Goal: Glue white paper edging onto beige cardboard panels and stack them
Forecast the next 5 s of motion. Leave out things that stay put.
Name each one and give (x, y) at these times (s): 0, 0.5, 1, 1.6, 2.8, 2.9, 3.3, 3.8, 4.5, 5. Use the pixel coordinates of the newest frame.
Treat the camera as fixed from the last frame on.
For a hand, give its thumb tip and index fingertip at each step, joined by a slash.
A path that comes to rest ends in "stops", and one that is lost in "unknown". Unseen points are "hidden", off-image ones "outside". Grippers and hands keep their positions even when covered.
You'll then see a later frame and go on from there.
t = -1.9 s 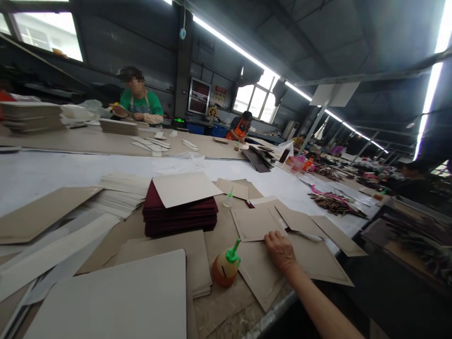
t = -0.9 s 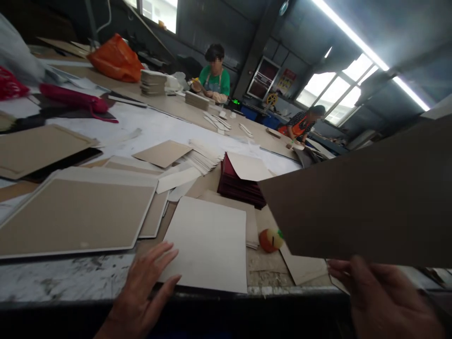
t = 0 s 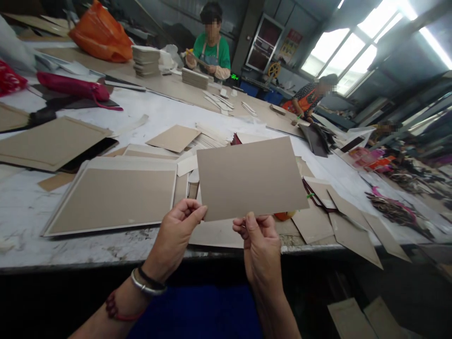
beige cardboard panel: (250, 179) (242, 188) (234, 214) (230, 216) stops
left hand: (209, 207)/(202, 209) (196, 202)/(189, 199) (203, 222)/(196, 226) (202, 223)/(195, 230) (204, 227)/(195, 231) stops
right hand: (250, 213)/(250, 220) (293, 227)/(290, 208) (269, 229)/(267, 225) (264, 230)/(263, 224) (263, 231)/(262, 223) stops

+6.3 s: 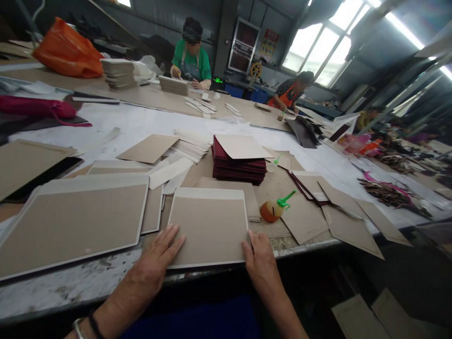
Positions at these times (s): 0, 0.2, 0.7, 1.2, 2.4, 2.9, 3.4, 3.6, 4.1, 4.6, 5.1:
left hand: (158, 258)/(186, 238) (158, 258)/(186, 239) (158, 257)/(187, 239) (164, 257)/(186, 236) (184, 260)/(184, 234) (159, 270)/(164, 245) (160, 258)/(160, 256) (164, 256)/(160, 256) (165, 256)/(157, 261) (165, 256)/(158, 262) (161, 258)/(157, 263)

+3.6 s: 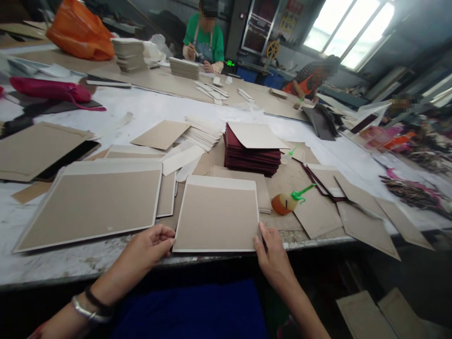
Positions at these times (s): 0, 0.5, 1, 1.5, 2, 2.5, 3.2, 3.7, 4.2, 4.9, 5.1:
beige cardboard panel: (218, 217) (218, 218) (220, 217) (221, 218) (218, 219) (221, 220) (222, 216) (201, 222) (188, 227) (194, 230) (215, 223)
white backing sheet: (218, 213) (218, 214) (221, 213) (221, 214) (218, 215) (221, 216) (222, 212) (202, 217) (189, 222) (194, 226) (216, 219)
left hand: (180, 239)/(176, 238) (180, 239)/(172, 242) (180, 239)/(173, 243) (176, 241)/(173, 245) (179, 242)/(172, 248) (179, 242)/(172, 246) (176, 239)/(178, 237) (156, 241)/(175, 226) (148, 247)/(161, 228) (160, 246)/(171, 230) (181, 236)/(191, 223)
right hand: (258, 238)/(257, 222) (263, 239)/(257, 222) (261, 238)/(257, 222) (260, 238)/(256, 223) (263, 240)/(256, 222) (269, 241)/(256, 227) (261, 227)/(260, 220) (251, 235)/(251, 222) (231, 245)/(236, 228) (240, 245)/(238, 232) (254, 238)/(252, 228)

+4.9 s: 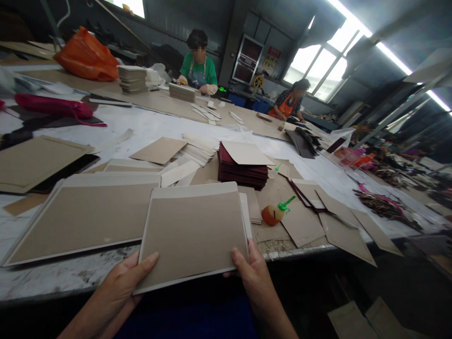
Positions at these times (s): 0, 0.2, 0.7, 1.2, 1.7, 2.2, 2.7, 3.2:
beige cardboard panel: (193, 237) (213, 231) (225, 225) (221, 229) (218, 230) (219, 232) (215, 229) (222, 227)
white backing sheet: (193, 234) (213, 227) (224, 222) (220, 226) (218, 227) (219, 228) (215, 225) (222, 224)
left hand: (163, 252)/(169, 240) (183, 241)/(189, 231) (206, 234)/(204, 228) (191, 237)/(183, 222) (227, 242)/(229, 219) (229, 248)/(230, 223) (229, 253)/(226, 222) (191, 233)/(187, 217)
right hand: (235, 248)/(232, 239) (246, 242)/(245, 235) (254, 235)/(254, 236) (250, 241)/(252, 248) (250, 243)/(250, 244) (250, 243)/(250, 246) (229, 218)/(235, 201) (259, 229)/(256, 234)

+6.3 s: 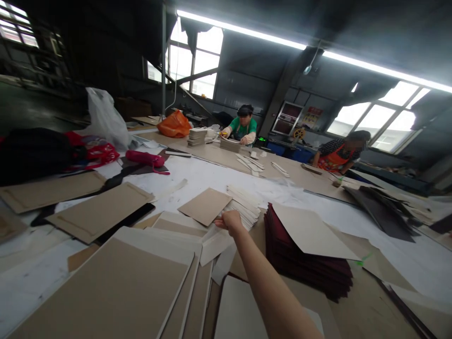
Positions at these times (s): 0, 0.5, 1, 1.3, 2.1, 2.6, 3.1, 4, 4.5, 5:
beige cardboard panel: (206, 206) (208, 198) (234, 219) outside outside outside outside outside outside outside
right hand: (217, 209)/(217, 210) (217, 202)/(216, 204) (270, 262)/(266, 271) outside outside outside outside outside outside outside

